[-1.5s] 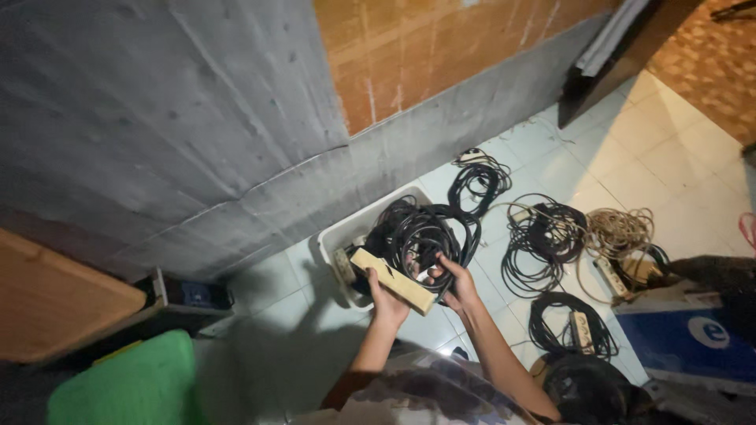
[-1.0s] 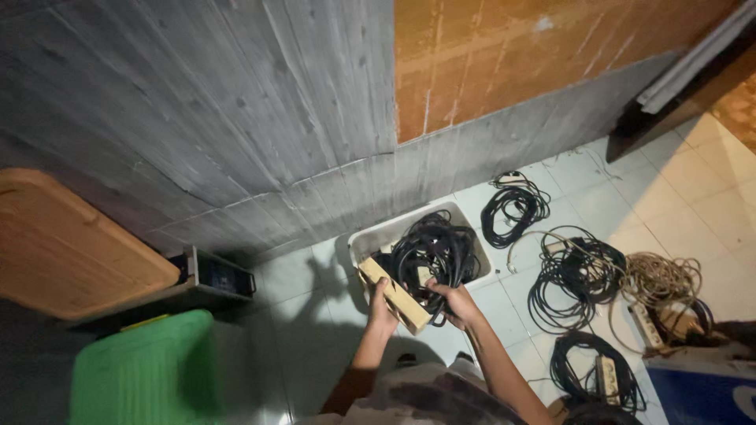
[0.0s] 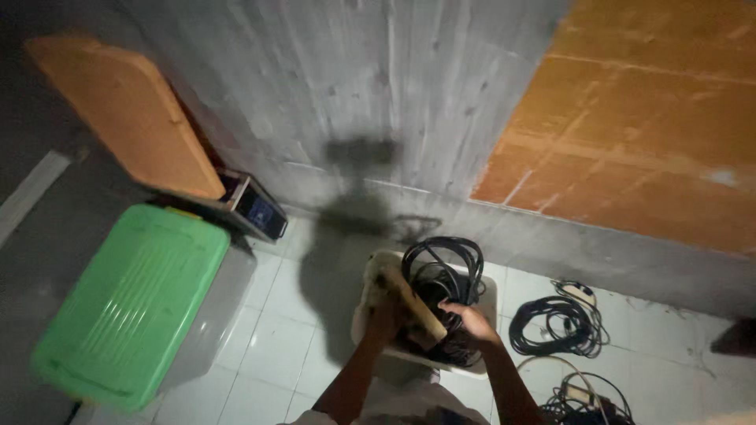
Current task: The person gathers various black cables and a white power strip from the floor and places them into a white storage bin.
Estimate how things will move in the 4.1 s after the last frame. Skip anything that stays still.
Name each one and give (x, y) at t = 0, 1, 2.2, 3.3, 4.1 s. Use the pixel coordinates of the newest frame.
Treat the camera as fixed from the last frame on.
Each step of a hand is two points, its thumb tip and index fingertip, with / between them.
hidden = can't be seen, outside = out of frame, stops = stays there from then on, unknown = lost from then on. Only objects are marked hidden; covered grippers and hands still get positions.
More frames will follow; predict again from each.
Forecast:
black extension cord with beige power strip: (428, 288) (405, 308) (406, 304) (413, 305) (413, 305)
left hand: (402, 301)/(398, 282) (391, 315)/(382, 306) (413, 336)/(408, 313) (451, 247)/(447, 218) (448, 245)/(452, 211)
right hand: (444, 306)/(438, 300) (411, 319)/(409, 322) (408, 331)/(421, 316) (480, 254)/(504, 227) (476, 255)/(511, 234)

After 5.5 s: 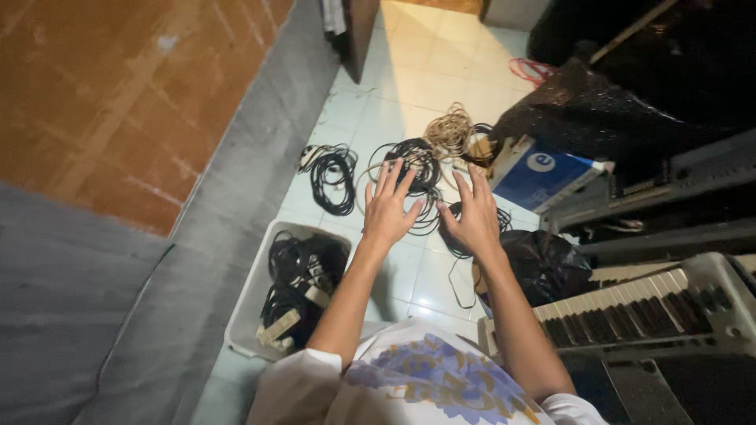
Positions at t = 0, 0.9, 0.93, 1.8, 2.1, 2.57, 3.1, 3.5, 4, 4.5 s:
black extension cord with white power strip: (413, 189) (413, 189) (413, 189) (413, 189) (413, 189) (413, 189) (413, 189) (413, 189) (411, 152) (411, 165)
left hand: (421, 203)/(414, 169) (423, 144)/(417, 114) (422, 140)/(416, 110) (418, 77)/(411, 54) (420, 69)/(413, 50) (415, 97)/(407, 80) (402, 148)/(396, 136) (406, 172)/(399, 164) stops
right hand: (439, 205)/(457, 171) (441, 139)/(456, 109) (440, 134)/(455, 104) (428, 75)/(439, 47) (434, 64)/(440, 39) (428, 93)/(431, 74) (419, 133)/(421, 120) (414, 160)/(416, 150) (409, 159)/(412, 148) (403, 164)/(404, 166)

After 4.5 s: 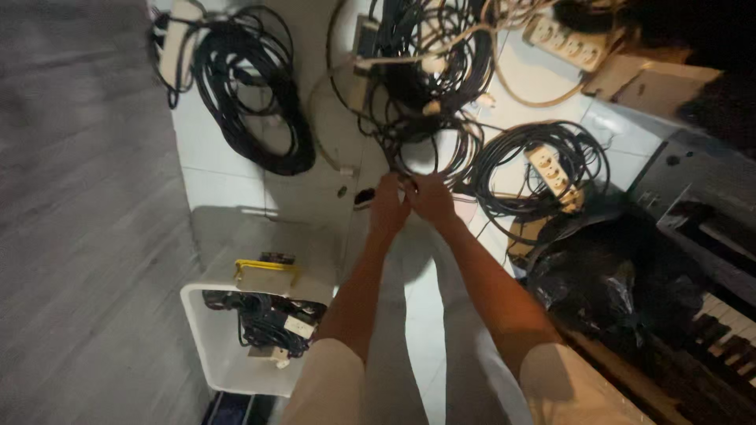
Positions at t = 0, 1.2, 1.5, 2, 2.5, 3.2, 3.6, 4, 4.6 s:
black extension cord with white power strip: (423, 139) outside outside hidden hidden hidden hidden hidden hidden
left hand: (409, 192)/(399, 175) outside outside outside outside outside unknown

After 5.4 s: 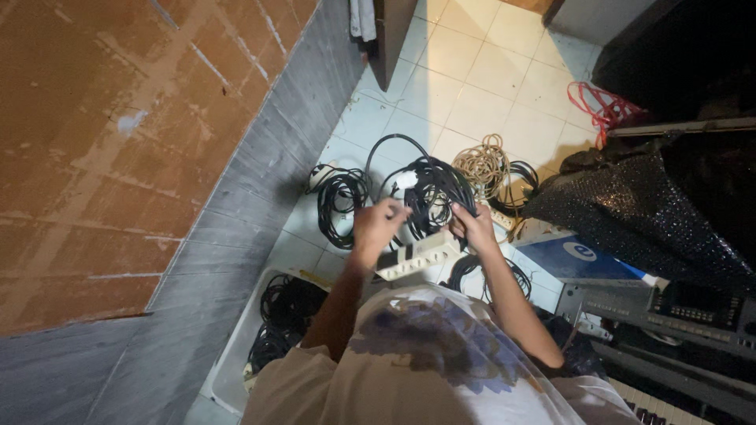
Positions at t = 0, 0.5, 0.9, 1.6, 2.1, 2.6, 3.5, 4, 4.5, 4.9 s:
black extension cord with white power strip: (428, 213) (431, 206) (438, 205) (435, 208) (424, 226) (422, 217) (416, 202) (410, 208) (411, 214) (420, 202)
left hand: (408, 209)/(400, 207) (444, 226)/(438, 223) (415, 190)/(398, 163) (400, 210)/(381, 186) (414, 225)/(411, 196) (408, 196)/(408, 187) (366, 171)/(374, 180) (368, 175)/(379, 179) (382, 172)/(395, 186) (382, 195)/(396, 204)
right hand: (456, 206)/(460, 219) (442, 216)/(441, 213) (451, 219)/(450, 219) (466, 217)/(466, 217) (456, 233)/(459, 232) (462, 219)/(459, 219) (443, 202)/(456, 186) (432, 215)/(457, 173) (426, 228)/(428, 224) (439, 208)/(443, 212)

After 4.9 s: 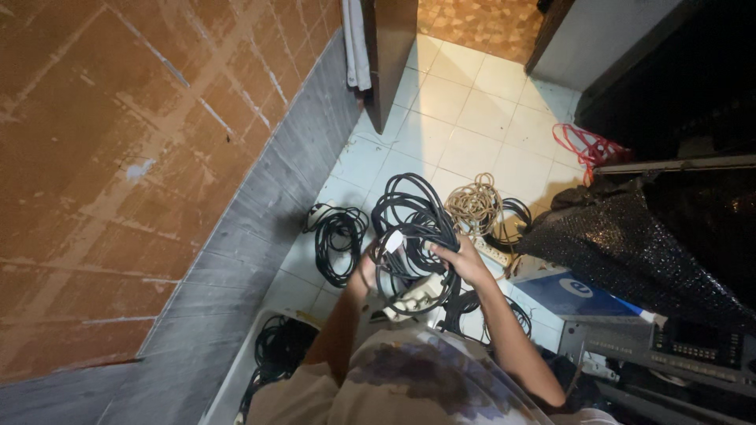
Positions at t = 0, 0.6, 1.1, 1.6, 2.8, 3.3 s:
black extension cord with white power strip: (413, 242) (425, 219) (420, 225) (410, 237) (410, 236) (404, 243)
left hand: (377, 235)/(391, 243) (353, 260)/(394, 259) (363, 247)/(390, 244) (367, 241)/(387, 239) (348, 249)/(386, 234) (375, 252)/(383, 248)
right hand: (432, 248)/(436, 252) (448, 226)/(449, 236) (441, 236)/(440, 251) (433, 251)/(435, 264) (442, 238)/(454, 226) (428, 262)/(431, 258)

